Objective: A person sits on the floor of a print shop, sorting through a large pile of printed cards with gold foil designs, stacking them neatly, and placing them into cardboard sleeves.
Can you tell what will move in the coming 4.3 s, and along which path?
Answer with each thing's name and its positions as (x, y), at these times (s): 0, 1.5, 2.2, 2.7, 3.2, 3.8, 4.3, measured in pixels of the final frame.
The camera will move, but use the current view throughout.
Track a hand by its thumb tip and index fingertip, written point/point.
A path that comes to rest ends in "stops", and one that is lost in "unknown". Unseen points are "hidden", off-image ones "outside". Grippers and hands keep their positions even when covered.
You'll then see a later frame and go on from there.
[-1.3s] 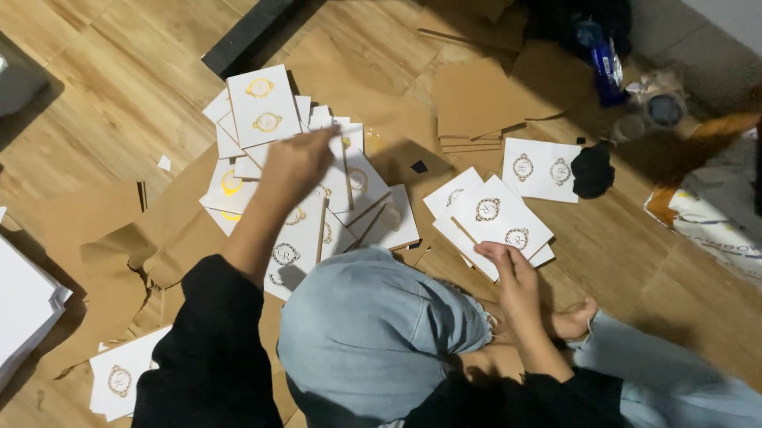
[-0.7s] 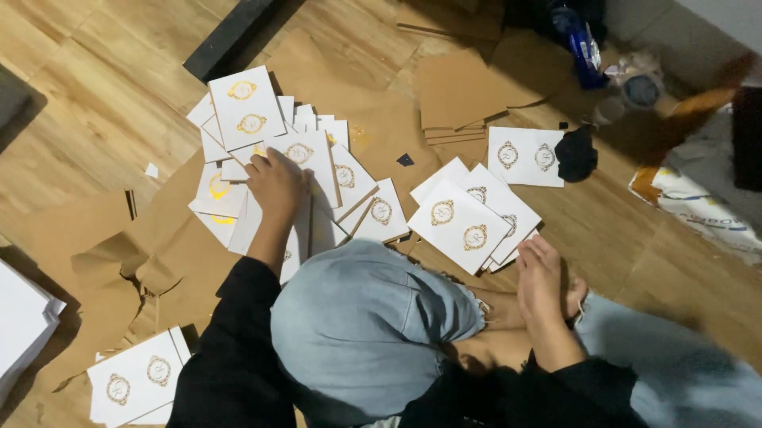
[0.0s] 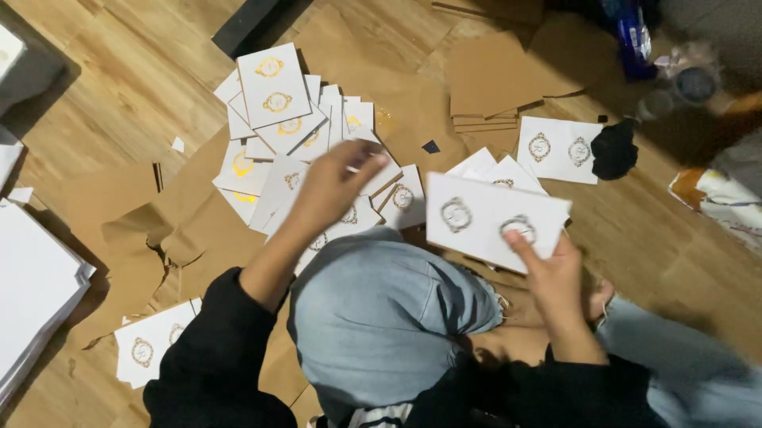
stack of white gold-foil cards: (498, 176) (512, 213) (528, 210) (528, 210) (528, 212) (547, 215) (547, 215)
left hand: (391, 159)/(383, 150) (346, 190)/(328, 152) (356, 233)/(346, 204) (435, 221)/(430, 208) (361, 194)/(373, 163) (329, 175)/(328, 144) (541, 219)/(551, 199)
right hand: (505, 237)/(519, 227) (525, 241)/(565, 223) (520, 246)/(567, 233) (454, 249)/(487, 204) (538, 251)/(575, 249) (516, 245)/(529, 231) (499, 260)/(507, 258)

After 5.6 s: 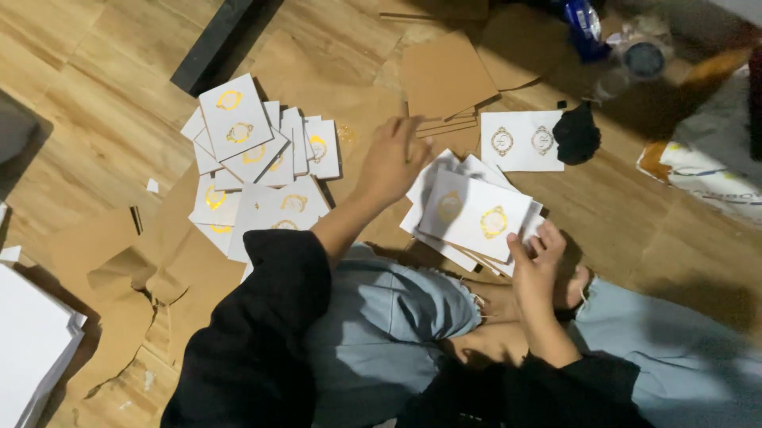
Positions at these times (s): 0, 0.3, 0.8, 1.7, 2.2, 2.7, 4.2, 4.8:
stack of white gold-foil cards: (474, 216) (478, 211) (488, 227) (480, 204) (492, 200) (489, 218) (478, 242) (382, 186)
left hand: (433, 142)/(422, 121) (447, 188)/(420, 165) (448, 216)/(426, 193) (428, 217)/(441, 161) (462, 166)/(443, 152) (456, 213)/(452, 194) (451, 278)/(462, 200) (389, 191)/(349, 160)
right hand: (510, 235)/(549, 224) (502, 226)/(535, 230) (497, 234)/(526, 220) (493, 237)/(534, 193) (475, 240)/(538, 189) (474, 240)/(517, 208) (468, 257)/(498, 217) (484, 241)/(506, 221)

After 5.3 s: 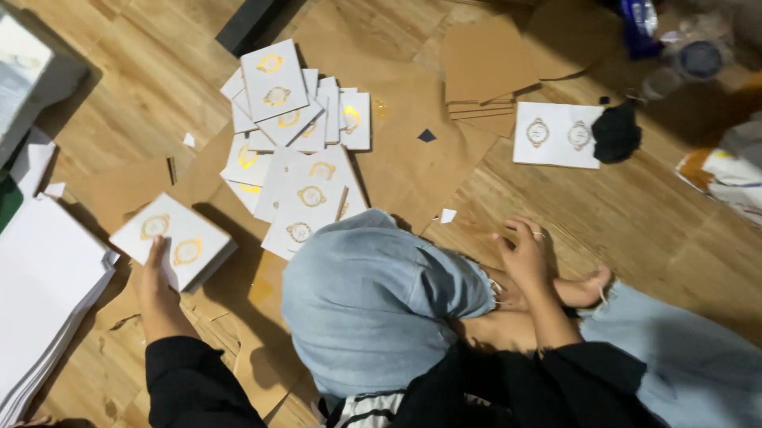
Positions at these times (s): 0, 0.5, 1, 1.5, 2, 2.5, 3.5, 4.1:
small bunch of white gold-foil cards: (312, 202) (312, 202) (344, 182) (485, 193) (490, 193) (521, 190) (604, 261) (613, 296)
fanned bunch of white gold-foil cards: (280, 92) (280, 92) (280, 92) (280, 92) (287, 91) (293, 97) (307, 98) (311, 106)
left hand: (166, 228)/(164, 240) (282, 195)/(242, 178) (338, 200)/(314, 191) (367, 113)/(364, 92) (275, 104)/(234, 124) (277, 114)/(266, 136) (279, 156)/(286, 133) (288, 158)/(280, 128)
right hand: (492, 234)/(507, 219) (490, 241)/(502, 228) (485, 231)/(498, 218) (501, 223)/(515, 216) (505, 205)/(512, 201) (527, 207)/(545, 198) (621, 283)/(623, 268) (616, 295)/(617, 303)

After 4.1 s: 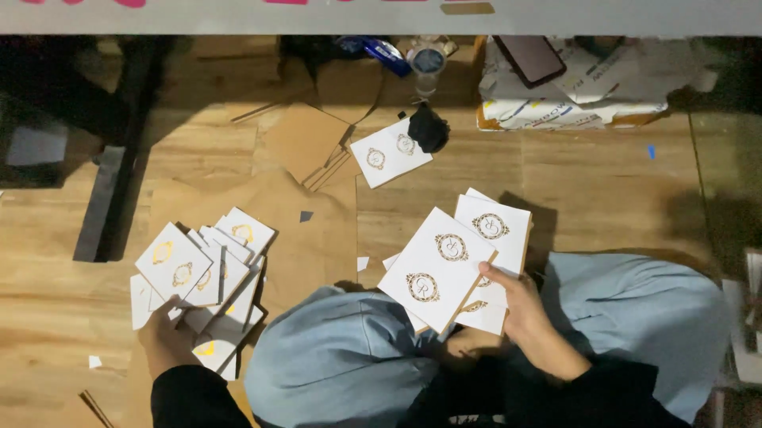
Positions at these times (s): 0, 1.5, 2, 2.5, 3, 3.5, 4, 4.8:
small bunch of white gold-foil cards: (456, 264) (542, 176) (482, 196) (484, 175) stops
fanned bunch of white gold-foil cards: (190, 264) (479, 180) (438, 178) stops
loose pile of white gold-foil cards: (220, 333) (220, 333) (220, 333) (226, 293) (225, 300) (288, 193) (474, 210) (464, 219)
left hand: (194, 318)/(173, 299) (453, 182)/(414, 166) (215, 252)/(168, 262) (227, 283)/(174, 305) (219, 301)/(204, 310) (277, 213)/(250, 206) (437, 223)/(451, 187) (403, 230)/(408, 208)
right hand: (469, 257)/(483, 259) (522, 186)/(525, 185) (492, 211)/(504, 209) (497, 210)/(509, 210) (498, 211)/(502, 209) (493, 204)/(501, 204) (538, 193)/(552, 182) (510, 222)/(513, 199)

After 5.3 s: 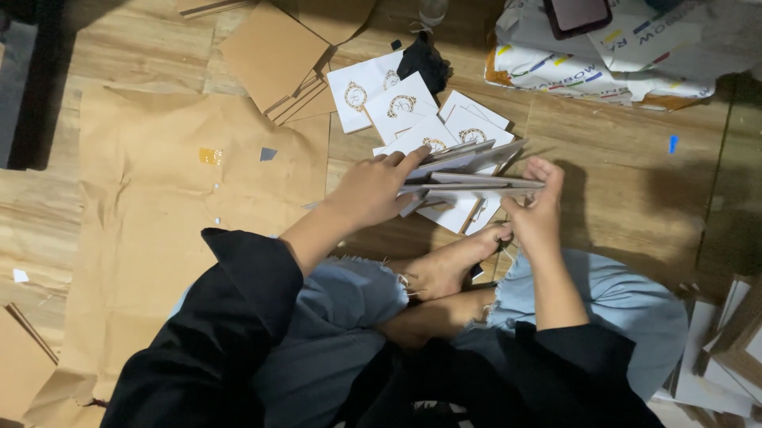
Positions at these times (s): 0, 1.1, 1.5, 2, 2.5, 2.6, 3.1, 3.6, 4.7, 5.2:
loose pile of white gold-foil cards: (464, 178) (455, 177) (456, 177) (456, 175) (453, 188) (458, 192) (447, 201) (440, 192) (419, 178) (447, 174)
left hand: (411, 198)/(424, 152) (408, 185)/(418, 169) (406, 180)/(415, 166) (406, 180)/(412, 164) (412, 206)/(422, 180) (417, 206)/(427, 178) (405, 199)/(411, 188) (395, 189)/(415, 172) (375, 180)/(390, 154) (408, 180)/(420, 171)
right hand: (507, 198)/(535, 160) (462, 207)/(460, 188) (464, 204)/(456, 186) (460, 209)/(456, 200) (452, 209)/(456, 205) (453, 209)/(453, 199) (443, 213)/(441, 216) (448, 219)/(443, 210) (447, 206)/(449, 205) (429, 207)/(422, 193)

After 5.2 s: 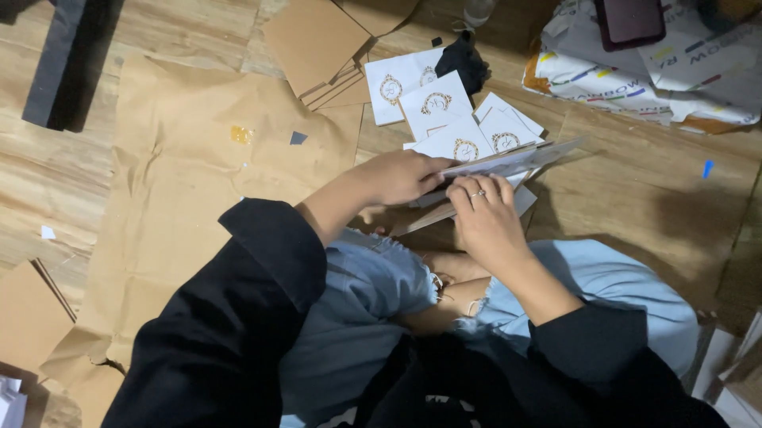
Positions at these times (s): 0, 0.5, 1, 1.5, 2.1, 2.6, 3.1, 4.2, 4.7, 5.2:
loose pile of white gold-foil cards: (482, 175) (474, 179) (470, 170) (480, 174) (482, 176) (475, 184) (476, 181) (468, 170) (467, 177) (460, 186)
left hand: (439, 178)/(450, 170) (415, 168)/(439, 152) (449, 160)/(435, 179) (465, 203)/(455, 181) (465, 209)/(458, 199) (454, 184)/(453, 178) (461, 189)/(455, 183) (429, 175)/(444, 164) (417, 209)/(454, 141) (404, 216)/(444, 175)
right hand: (456, 207)/(452, 192) (486, 209)/(481, 193) (479, 196)/(473, 182) (488, 207)/(488, 199) (489, 204)/(499, 192) (482, 224)/(478, 211) (485, 211)/(478, 181) (480, 198)/(481, 181) (499, 197)/(539, 136) (481, 195)/(486, 167)

